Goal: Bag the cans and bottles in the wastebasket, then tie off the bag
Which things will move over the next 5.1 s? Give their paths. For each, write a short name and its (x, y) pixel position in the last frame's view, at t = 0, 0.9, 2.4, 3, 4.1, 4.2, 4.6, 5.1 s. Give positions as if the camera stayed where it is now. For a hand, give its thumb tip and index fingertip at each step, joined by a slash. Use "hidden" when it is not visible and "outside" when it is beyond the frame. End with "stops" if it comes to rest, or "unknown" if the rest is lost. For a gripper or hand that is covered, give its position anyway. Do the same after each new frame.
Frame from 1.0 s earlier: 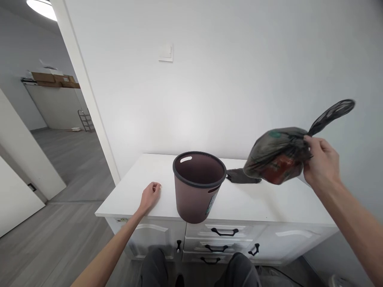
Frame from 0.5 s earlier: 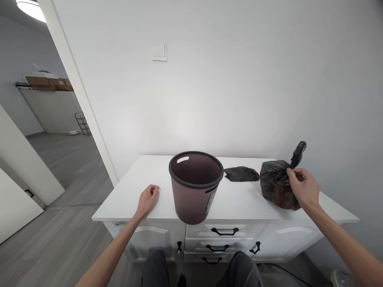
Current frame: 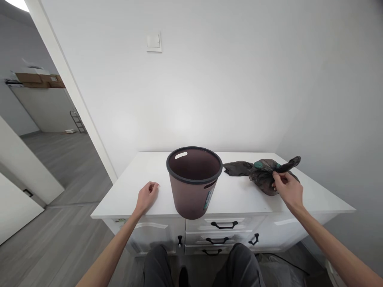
empty black bin liner: (238, 168) (238, 168) (238, 168) (239, 168) (233, 204) (235, 210) (222, 240) (192, 240)
left hand: (158, 185)/(159, 187) (158, 185)/(159, 187) (159, 184)/(160, 186) (159, 184)/(159, 187) (161, 197)/(163, 200) (167, 202)/(168, 207) (206, 242)/(202, 204) (181, 223)/(182, 227)
right hand: (274, 173)/(274, 179) (253, 202)/(264, 200) (219, 189)/(221, 193) (222, 178)/(225, 174) (246, 211)/(242, 205) (251, 209)/(247, 205) (229, 213)/(222, 208) (209, 233)/(209, 217)

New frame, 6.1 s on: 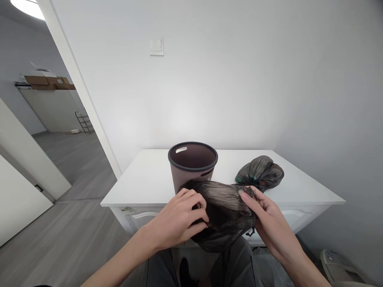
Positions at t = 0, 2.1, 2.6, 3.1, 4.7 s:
empty black bin liner: (219, 212) hidden hidden (189, 168) (189, 173)

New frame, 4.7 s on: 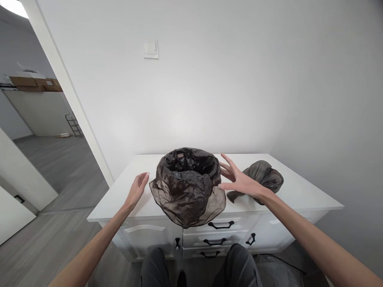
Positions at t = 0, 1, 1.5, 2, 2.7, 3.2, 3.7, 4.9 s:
mauve plastic wastebasket: (189, 187) (189, 187) (189, 187) (185, 184) (204, 169) (226, 159) (232, 159) (232, 159)
empty black bin liner: (188, 186) (188, 186) (189, 186) (188, 185) (203, 167) (226, 151) (234, 150) (234, 150)
left hand: (149, 177)/(150, 172) (148, 185)/(149, 187) stops
right hand: (218, 187)/(219, 153) (199, 186)/(195, 182) (190, 176)/(178, 171) (185, 170)/(184, 171) (209, 172)/(218, 169) (230, 151)/(231, 145) (226, 158)/(225, 149) (211, 188)/(210, 194)

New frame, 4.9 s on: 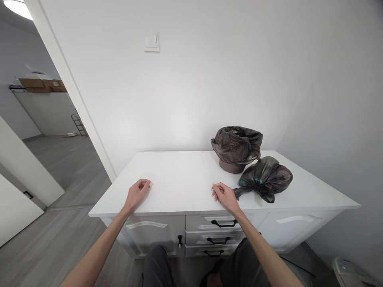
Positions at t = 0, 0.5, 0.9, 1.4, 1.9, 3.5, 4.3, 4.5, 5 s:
filled black trash bag: (266, 178) (266, 178) (266, 178) (266, 178) (266, 178) (264, 177) (221, 186) (215, 185) (223, 185)
left hand: (151, 181)/(150, 184) (151, 181)/(150, 184) (151, 180)/(150, 183) (150, 180)/(150, 184) (150, 180)/(150, 183) (151, 180)/(150, 183) (151, 181)/(150, 184) (167, 188)/(167, 189) (200, 196)/(202, 192)
right hand: (213, 184)/(212, 191) (214, 184)/(213, 190) (215, 184)/(214, 190) (215, 184)/(214, 190) (215, 184)/(214, 190) (251, 183)/(253, 189) (204, 202)/(205, 209) (217, 194)/(215, 197) (213, 203)/(213, 198)

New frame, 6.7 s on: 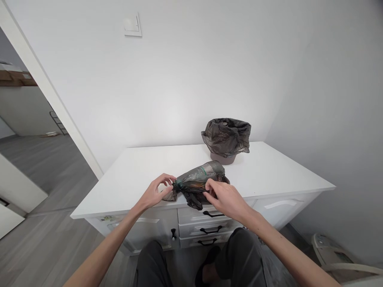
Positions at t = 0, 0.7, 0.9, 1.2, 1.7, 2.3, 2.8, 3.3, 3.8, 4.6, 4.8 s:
filled black trash bag: (199, 180) (199, 175) (198, 175) (200, 174) (204, 180) (209, 178) (197, 183) (199, 183) (189, 177) stops
left hand: (174, 186)/(177, 181) (179, 189)/(177, 189) (177, 185)/(174, 189) (171, 177)/(169, 179) (186, 189)/(193, 181) (190, 185)/(190, 186) (170, 164)/(169, 160) (180, 189)/(183, 187) (172, 182)/(167, 168) (174, 174)/(173, 158) (171, 175)/(169, 159)
right hand: (207, 193)/(208, 193) (198, 192)/(196, 188) (201, 188)/(200, 190) (220, 181)/(216, 184) (221, 196)/(221, 187) (200, 206)/(197, 200) (214, 214)/(213, 216) (212, 220)/(208, 218) (209, 211)/(208, 210) (215, 177)/(218, 178) (214, 177)/(217, 182)

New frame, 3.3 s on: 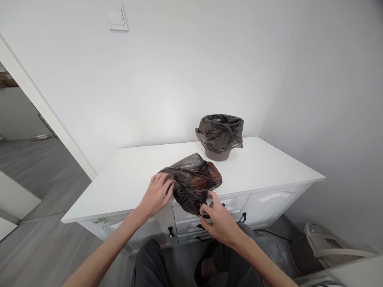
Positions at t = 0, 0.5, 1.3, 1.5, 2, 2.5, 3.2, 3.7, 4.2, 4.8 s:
filled black trash bag: (192, 182) (182, 176) (183, 176) (183, 176) (180, 177) (182, 178) (178, 179) stops
clear plastic bottle with teal cap: hidden hidden (178, 163) (178, 163) (170, 167) (170, 167) (143, 157) (124, 151) stops
left hand: (173, 188)/(176, 186) (166, 181)/(160, 168) (168, 173)/(166, 158) (165, 175)/(162, 158) (159, 177)/(152, 162) (160, 170)/(160, 171) unknown
right hand: (206, 217)/(201, 216) (202, 209)/(201, 207) (208, 174)/(212, 175) (208, 175)/(211, 179) (208, 174)/(211, 182) stops

